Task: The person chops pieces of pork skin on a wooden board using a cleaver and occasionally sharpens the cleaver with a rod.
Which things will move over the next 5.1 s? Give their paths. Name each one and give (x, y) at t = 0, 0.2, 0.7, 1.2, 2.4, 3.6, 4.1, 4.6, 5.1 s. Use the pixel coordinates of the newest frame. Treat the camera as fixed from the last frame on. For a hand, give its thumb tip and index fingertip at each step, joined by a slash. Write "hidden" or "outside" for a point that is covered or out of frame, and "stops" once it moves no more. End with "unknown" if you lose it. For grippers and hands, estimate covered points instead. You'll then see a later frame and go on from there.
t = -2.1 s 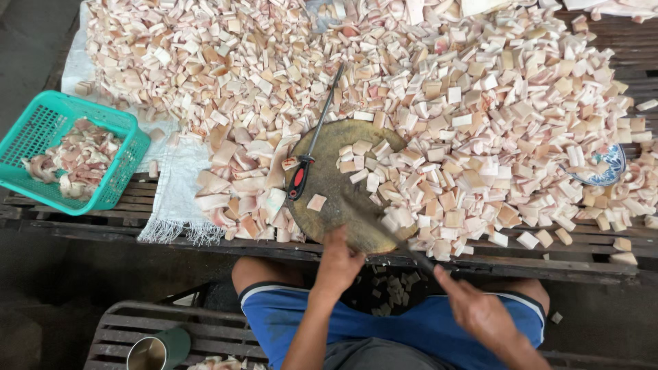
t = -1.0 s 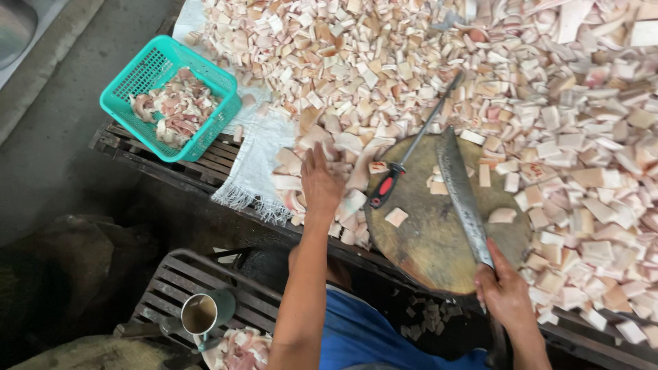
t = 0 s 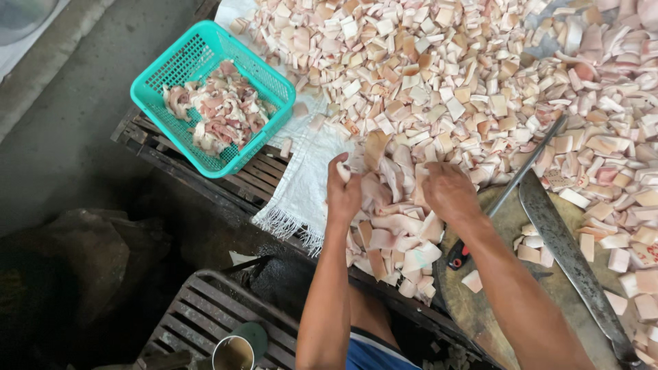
long steel cleaver: (581, 277) (581, 277) (581, 277) (581, 277) (620, 333) outside outside outside outside
sharpening rod with red and black handle: (508, 191) (508, 191) (508, 191) (508, 191) (541, 186) outside outside outside outside
bunch of pork skin strips: (386, 180) (384, 180) (378, 195) (494, 235) (531, 305) stops
left hand: (354, 175)/(346, 154) (331, 165)/(318, 141) (367, 167)/(356, 158) (508, 215)/(478, 170) (521, 199)/(501, 205) outside outside outside/(630, 356) outside
right hand: (424, 177)/(426, 163) (436, 169)/(434, 155) (363, 187)/(370, 153) (477, 243)/(514, 181) outside outside outside outside outside

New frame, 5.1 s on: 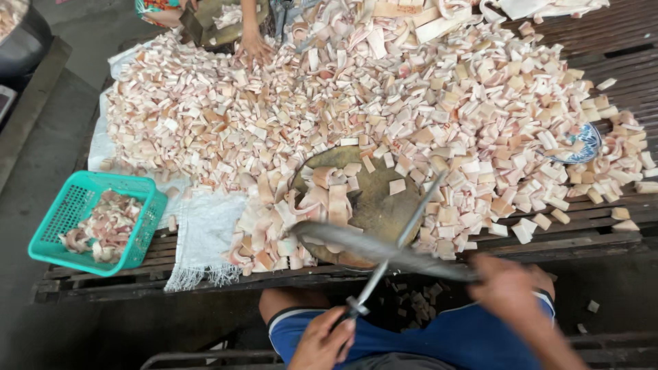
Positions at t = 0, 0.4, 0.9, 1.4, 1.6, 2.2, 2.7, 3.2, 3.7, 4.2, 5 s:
long steel cleaver: (406, 259) (561, 154) (530, 159) (328, 267) (462, 207) (366, 255) (569, 204) (487, 145) (389, 235) (402, 219) (418, 222)
sharpening rod with red and black handle: (386, 263) (433, 244) (419, 240) (396, 245) (339, 269) (380, 226) (414, 225) (397, 229) (253, 184) (256, 190) (256, 190)
left hand: (350, 323)/(351, 330) (381, 305)/(384, 304) (368, 305)/(369, 296) (361, 308)/(362, 318) (312, 326)/(320, 319) (352, 288)/(355, 289) (355, 293)/(359, 282) (351, 287)/(355, 280) (258, 218)/(256, 221) (339, 225)/(319, 212) (334, 206)/(332, 196)
right hand: (472, 289)/(474, 259) (507, 266)/(511, 255) (479, 257)/(481, 255) (419, 292)/(424, 277) (504, 265)/(514, 246) (423, 316)/(423, 304) (525, 250)/(533, 245) (460, 268)/(461, 262) (419, 316)/(418, 309) (413, 262)/(414, 255) (428, 252)/(425, 244)

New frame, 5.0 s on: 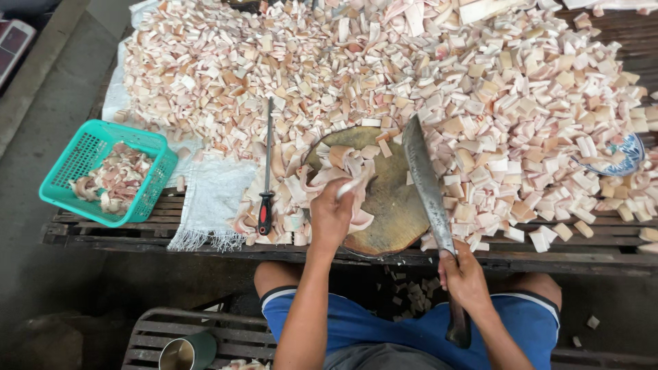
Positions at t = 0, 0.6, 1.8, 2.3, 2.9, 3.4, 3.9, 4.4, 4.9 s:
long steel cleaver: (438, 221) (454, 210) (457, 199) (446, 210) (413, 248) (457, 218) (471, 208) (453, 213) (444, 217)
pale pork skin strip: (349, 187) (400, 227) (404, 228) (401, 226) hidden hidden hidden hidden hidden
long pork skin strip: hidden hidden hidden hidden hidden (361, 221) (401, 220) (402, 222) (394, 228)
left hand: (350, 194)/(349, 183) (369, 244)/(387, 229) (383, 239)/(391, 227) (386, 238)/(392, 230) (363, 210)/(346, 192) (335, 183)/(306, 165) (385, 240)/(392, 224) (387, 243)/(394, 226) (380, 249)/(380, 221)
right hand: (444, 253)/(441, 245) (476, 275)/(485, 242) (470, 274)/(480, 246) (461, 278)/(468, 250) (452, 311)/(449, 277) (478, 270)/(478, 239) (491, 274)/(502, 240) (477, 274)/(478, 241) (471, 278)/(470, 244)

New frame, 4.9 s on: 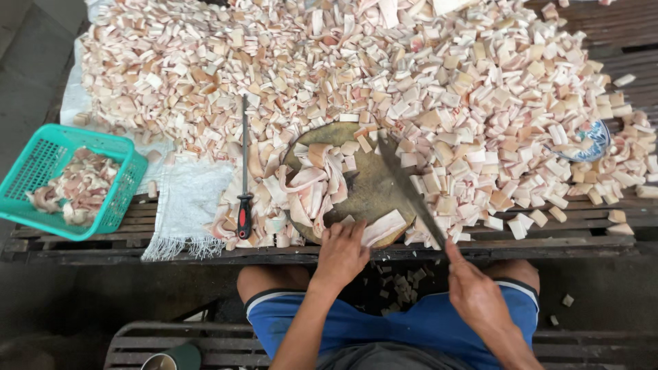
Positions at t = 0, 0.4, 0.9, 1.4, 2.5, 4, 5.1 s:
long steel cleaver: (426, 216) (404, 229) (410, 224) (408, 223) (414, 227) (417, 232) (398, 229)
long pork skin strip: (377, 229) (369, 241) (377, 233) (377, 233) (355, 235) hidden hidden
pale pork skin strip: hidden hidden hidden hidden hidden (384, 232) (371, 240)
left hand: (364, 251)/(362, 223) (348, 266)/(355, 247) (360, 248)/(368, 238) (362, 245)/(370, 236) (355, 249)/(355, 227) (372, 253)/(373, 236) (358, 256)/(354, 242)
right hand: (454, 274)/(452, 242) (439, 287)/(433, 250) (444, 278)/(440, 245) (443, 278)/(437, 246) (446, 291)/(445, 257) (442, 292)/(441, 257) (437, 288)/(427, 251)

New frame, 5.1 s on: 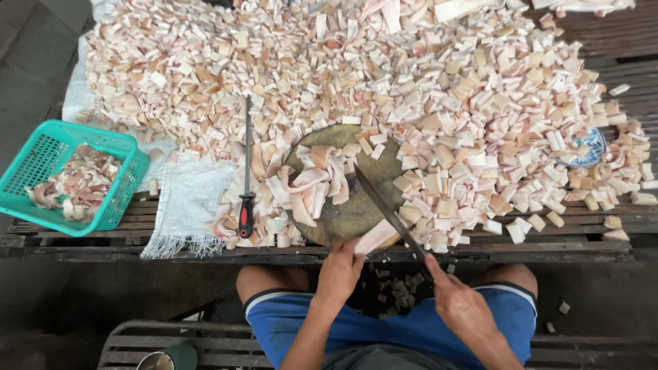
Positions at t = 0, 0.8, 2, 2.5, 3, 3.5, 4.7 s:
long steel cleaver: (401, 228) (422, 215) (417, 227) (422, 221) (438, 208) (416, 217) (430, 204)
pale pork skin strip: hidden hidden hidden (320, 172) (384, 224) (385, 234) (381, 234)
left hand: (361, 254)/(357, 239) (367, 239)/(364, 234) (303, 195)/(298, 177) (319, 203)/(318, 193) (361, 250)/(377, 235) (367, 257)/(377, 246) (368, 257)/(369, 246)
right hand: (438, 287)/(430, 250) (442, 284)/(446, 256) (454, 289)/(450, 256) (452, 272)/(447, 241) (465, 271)/(469, 236) (448, 278)/(447, 246) (450, 281)/(455, 253)

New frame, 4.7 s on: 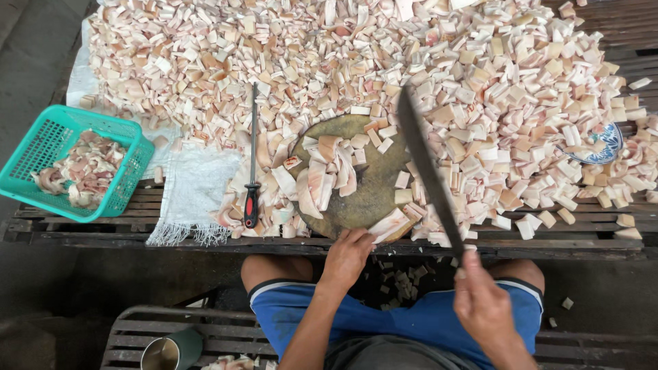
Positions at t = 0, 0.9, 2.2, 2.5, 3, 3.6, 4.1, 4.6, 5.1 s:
long steel cleaver: (438, 197) (433, 204) (399, 237) (426, 202) (436, 221) (403, 225) (407, 224) (406, 226) (401, 230)
pale pork skin strip: hidden hidden (302, 186) (295, 192) (383, 226) (375, 230) (384, 225) (380, 231) (378, 232)
left hand: (372, 249)/(373, 238) (371, 245)/(374, 239) (321, 207)/(306, 187) (290, 205)/(288, 187) (376, 235)/(378, 221) (363, 234)/(360, 220) (366, 232)/(366, 225) stops
right hand: (455, 275)/(462, 247) (458, 278)/(465, 252) (446, 291)/(438, 257) (458, 251)/(453, 225) (456, 275)/(460, 244) (444, 281)/(439, 249) (441, 283)/(439, 249) (440, 285)/(434, 249) (437, 286)/(430, 252)

